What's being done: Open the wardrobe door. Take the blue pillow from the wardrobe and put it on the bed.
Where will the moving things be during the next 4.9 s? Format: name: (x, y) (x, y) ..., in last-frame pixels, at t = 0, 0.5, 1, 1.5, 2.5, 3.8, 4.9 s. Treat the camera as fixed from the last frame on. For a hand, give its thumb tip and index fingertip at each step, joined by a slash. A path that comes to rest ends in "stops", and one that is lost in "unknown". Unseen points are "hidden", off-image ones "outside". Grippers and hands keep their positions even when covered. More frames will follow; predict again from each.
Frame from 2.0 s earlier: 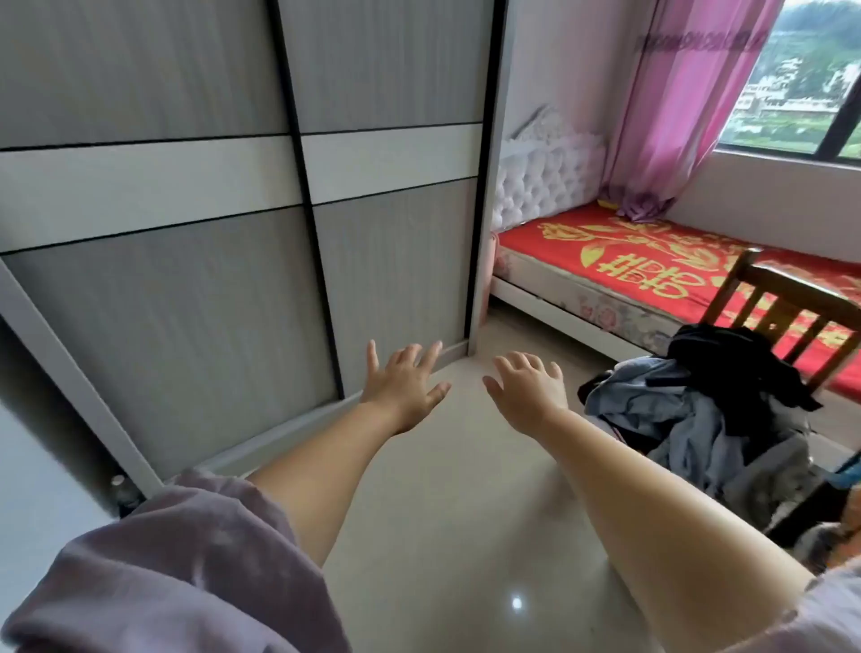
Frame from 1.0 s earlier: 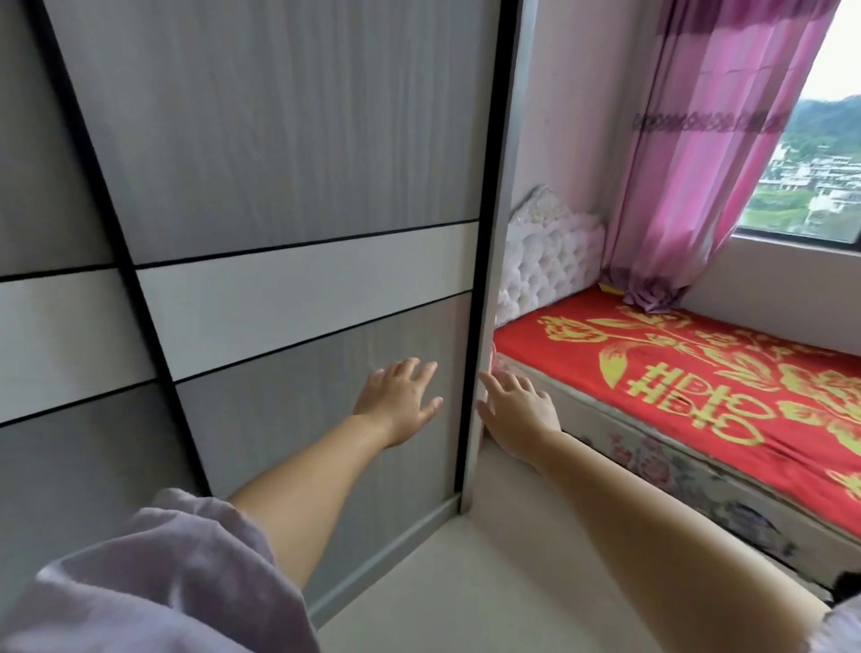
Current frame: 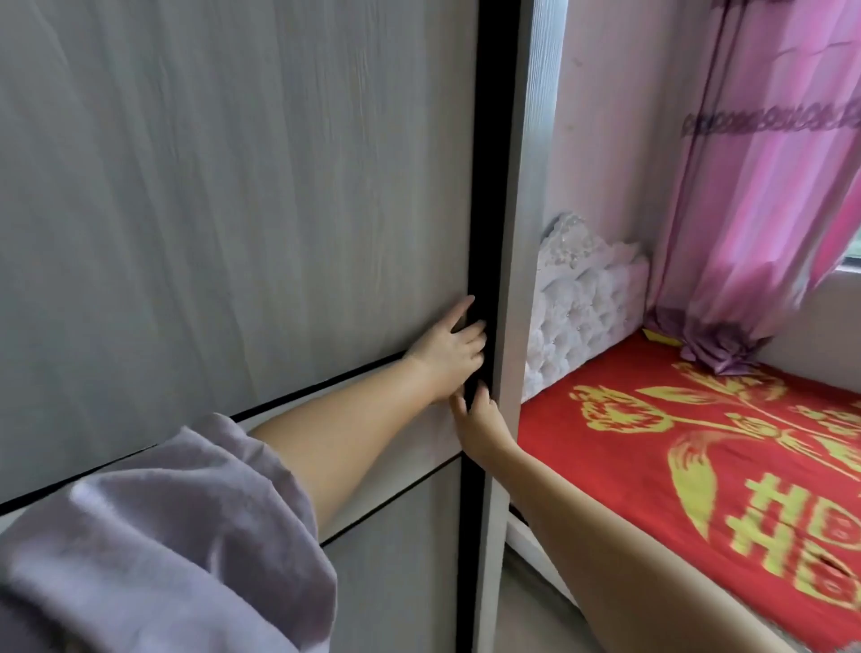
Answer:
grey sliding wardrobe door with white stripe: (282, 364) (256, 388) (44, 458) outside hidden outside hidden
right hand: (453, 390)/(469, 384) (448, 400)/(451, 395) (334, 479)/(329, 456) (33, 638)/(71, 617) outside (299, 571)/(299, 540) (292, 603)/(290, 571)

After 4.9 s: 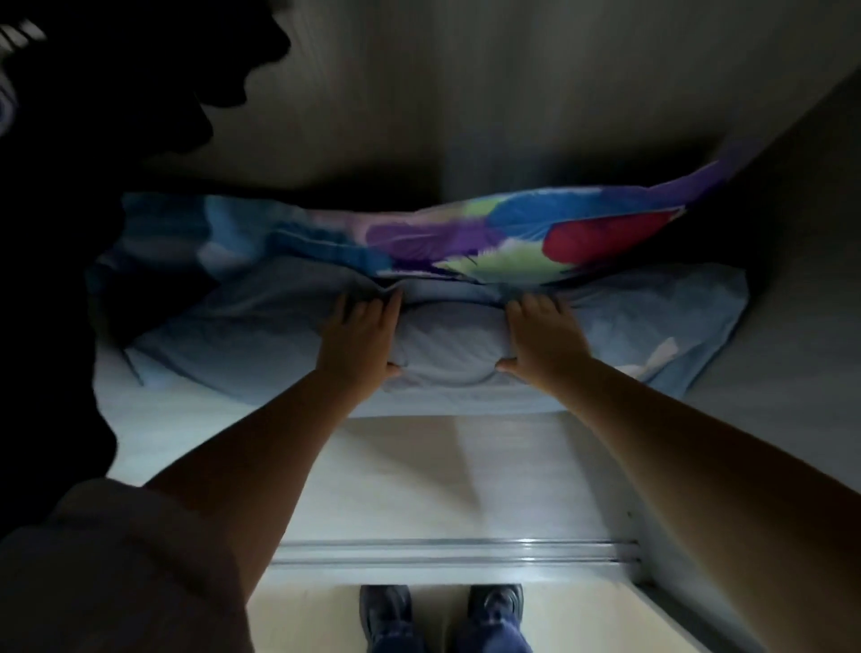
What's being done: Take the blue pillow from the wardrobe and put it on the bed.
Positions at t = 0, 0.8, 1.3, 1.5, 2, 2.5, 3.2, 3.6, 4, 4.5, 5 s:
blue pillow: (444, 343) (494, 478) outside outside hidden hidden hidden hidden hidden hidden hidden
left hand: (395, 370)/(391, 292) (404, 428)/(415, 364) outside unknown
right hand: (497, 362)/(512, 306) (563, 566)/(596, 503) unknown

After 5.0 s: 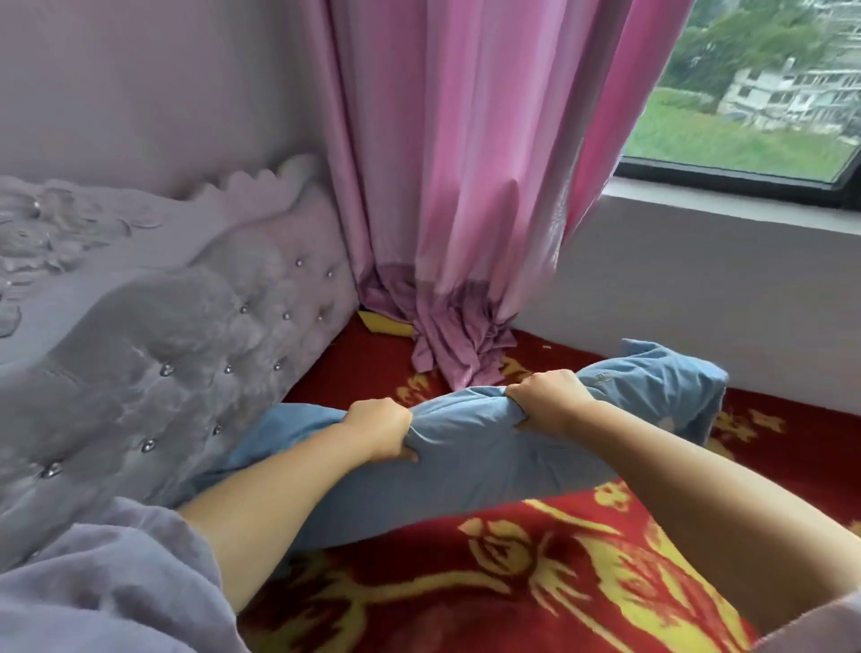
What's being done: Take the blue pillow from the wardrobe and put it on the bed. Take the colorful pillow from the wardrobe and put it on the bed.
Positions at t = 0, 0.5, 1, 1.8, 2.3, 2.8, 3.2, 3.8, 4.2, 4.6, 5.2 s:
blue pillow: (464, 455) (427, 360) (380, 350) (377, 357) (382, 365) stops
left hand: (419, 458)/(400, 431) (397, 362)/(376, 354) (344, 325)/(320, 318) (336, 417)/(297, 449) (349, 379)/(313, 380) (343, 301)/(320, 282) (303, 305)/(279, 283) (247, 297)/(233, 262) (384, 295)/(377, 263) (567, 322)/(555, 286) (383, 349)/(364, 303)
right hand: (507, 419)/(511, 400) (451, 308)/(454, 298) (379, 287)/(368, 273) (394, 341)/(383, 329) (402, 337)/(391, 328) (398, 277)/(391, 268) (371, 262)/(365, 254) (312, 270)/(311, 253) (442, 283)/(444, 260) (638, 307)/(629, 280) (455, 332)/(448, 307)

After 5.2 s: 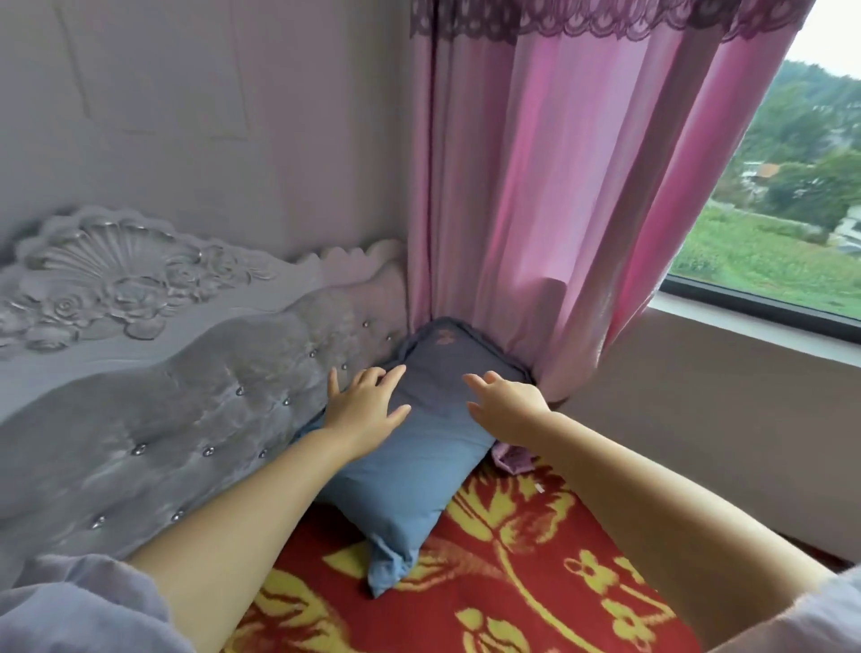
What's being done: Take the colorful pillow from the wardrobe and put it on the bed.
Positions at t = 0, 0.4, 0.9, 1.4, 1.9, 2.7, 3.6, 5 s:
left hand: (406, 398)/(400, 359) (421, 430)/(423, 392) (601, 542)/(595, 482) (582, 619)/(566, 546) outside/(405, 597) outside unknown
right hand: (470, 398)/(470, 377) (482, 445)/(491, 419) (690, 559)/(692, 519) (660, 615)/(655, 574) outside/(480, 635) outside unknown

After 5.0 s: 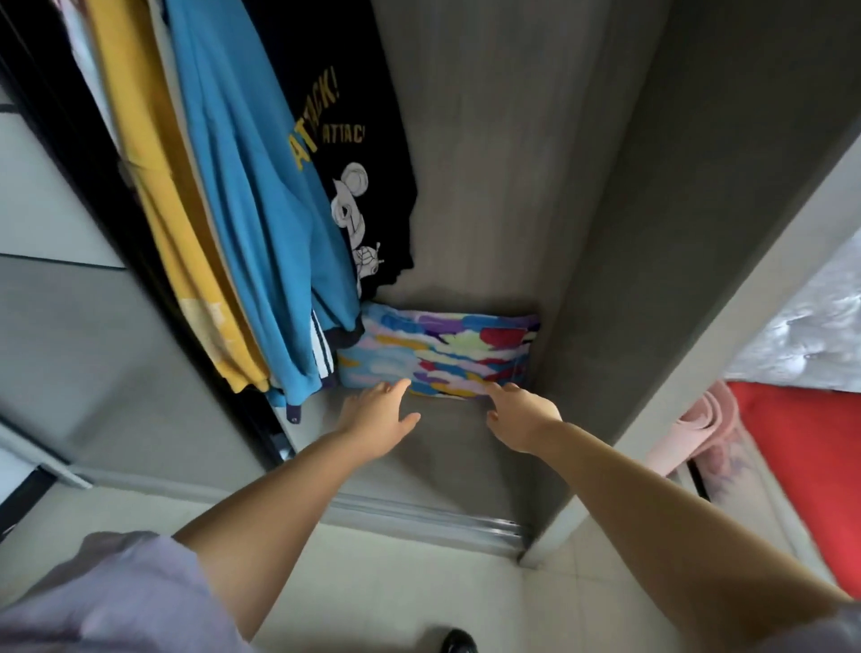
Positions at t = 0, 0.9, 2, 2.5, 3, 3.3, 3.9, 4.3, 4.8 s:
colorful patterned pillow: (433, 350) (433, 350) (428, 355) (450, 356) (474, 433) (552, 569) outside outside outside
left hand: (418, 408)/(406, 374) (417, 333)/(415, 319) (401, 332)/(401, 335) (418, 312)/(417, 313) (461, 357)/(466, 362) (544, 457)/(551, 464) outside outside outside
right hand: (489, 408)/(481, 380) (452, 342)/(457, 330) (447, 355)/(454, 351) (462, 349)/(479, 349) (500, 437)/(530, 449) (611, 625)/(653, 651) outside outside outside

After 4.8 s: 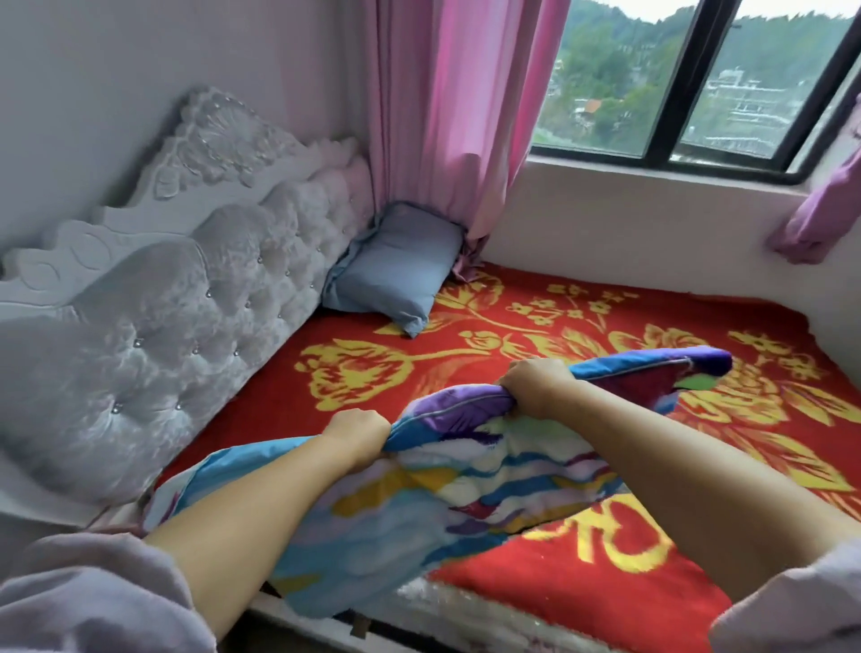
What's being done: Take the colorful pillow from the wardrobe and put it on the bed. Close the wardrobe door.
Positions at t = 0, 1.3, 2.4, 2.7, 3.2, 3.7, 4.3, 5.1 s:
colorful patterned pillow: (430, 485) (330, 421) (329, 388) stops
left hand: (385, 446)/(376, 440) (287, 394)/(275, 387) (272, 382)/(246, 390) (264, 390)/(245, 392) (298, 341)/(295, 330) (330, 294)/(323, 285) (298, 302)/(279, 285) outside
right hand: (503, 400)/(503, 392) (371, 420)/(398, 405) (367, 408)/(377, 417) (364, 409)/(379, 413) (336, 347)/(345, 330) (377, 302)/(380, 283) (404, 293)/(397, 266) outside

